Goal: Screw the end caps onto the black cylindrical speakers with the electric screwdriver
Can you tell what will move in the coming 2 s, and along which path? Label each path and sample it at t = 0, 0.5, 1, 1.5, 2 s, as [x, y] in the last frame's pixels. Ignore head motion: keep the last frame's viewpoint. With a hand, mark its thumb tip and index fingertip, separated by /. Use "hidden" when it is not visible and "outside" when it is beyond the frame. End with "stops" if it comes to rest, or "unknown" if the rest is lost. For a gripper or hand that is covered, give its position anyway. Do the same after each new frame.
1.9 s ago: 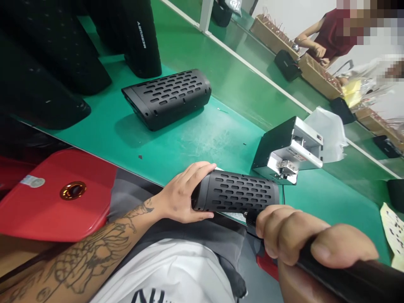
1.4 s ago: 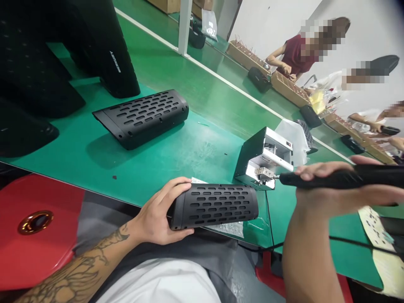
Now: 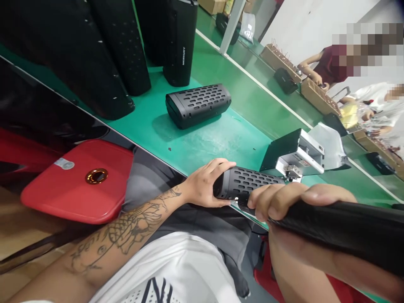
black slotted speaker: [247, 183] [243, 182] [243, 190] [250, 191] [247, 183]
black electric screwdriver: [328, 226] [317, 231] outside outside [398, 184]
left hand: [230, 204]/[236, 164] [231, 204]/[234, 162] [222, 242]/[231, 212] [239, 205]/[266, 180] [222, 142]/[221, 141]
right hand: [376, 272]/[312, 203] [292, 275]/[266, 187] outside outside/[378, 164] outside/[363, 167]

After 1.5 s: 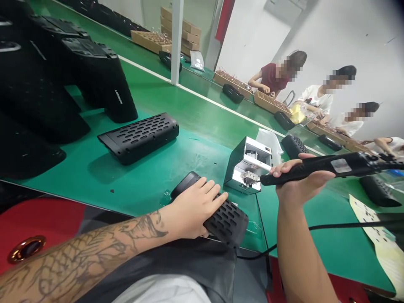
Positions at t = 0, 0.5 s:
black slotted speaker: [213, 212] [201, 207]
black electric screwdriver: [319, 167] [313, 173]
left hand: [207, 231]/[227, 195] [164, 172]/[164, 171]
right hand: [343, 172]/[299, 158] [326, 179]/[292, 163]

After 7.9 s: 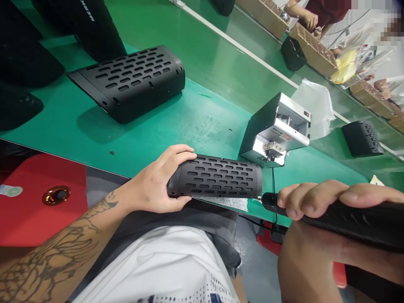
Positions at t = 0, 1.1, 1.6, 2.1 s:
black electric screwdriver: hidden [347, 240] [363, 253] outside

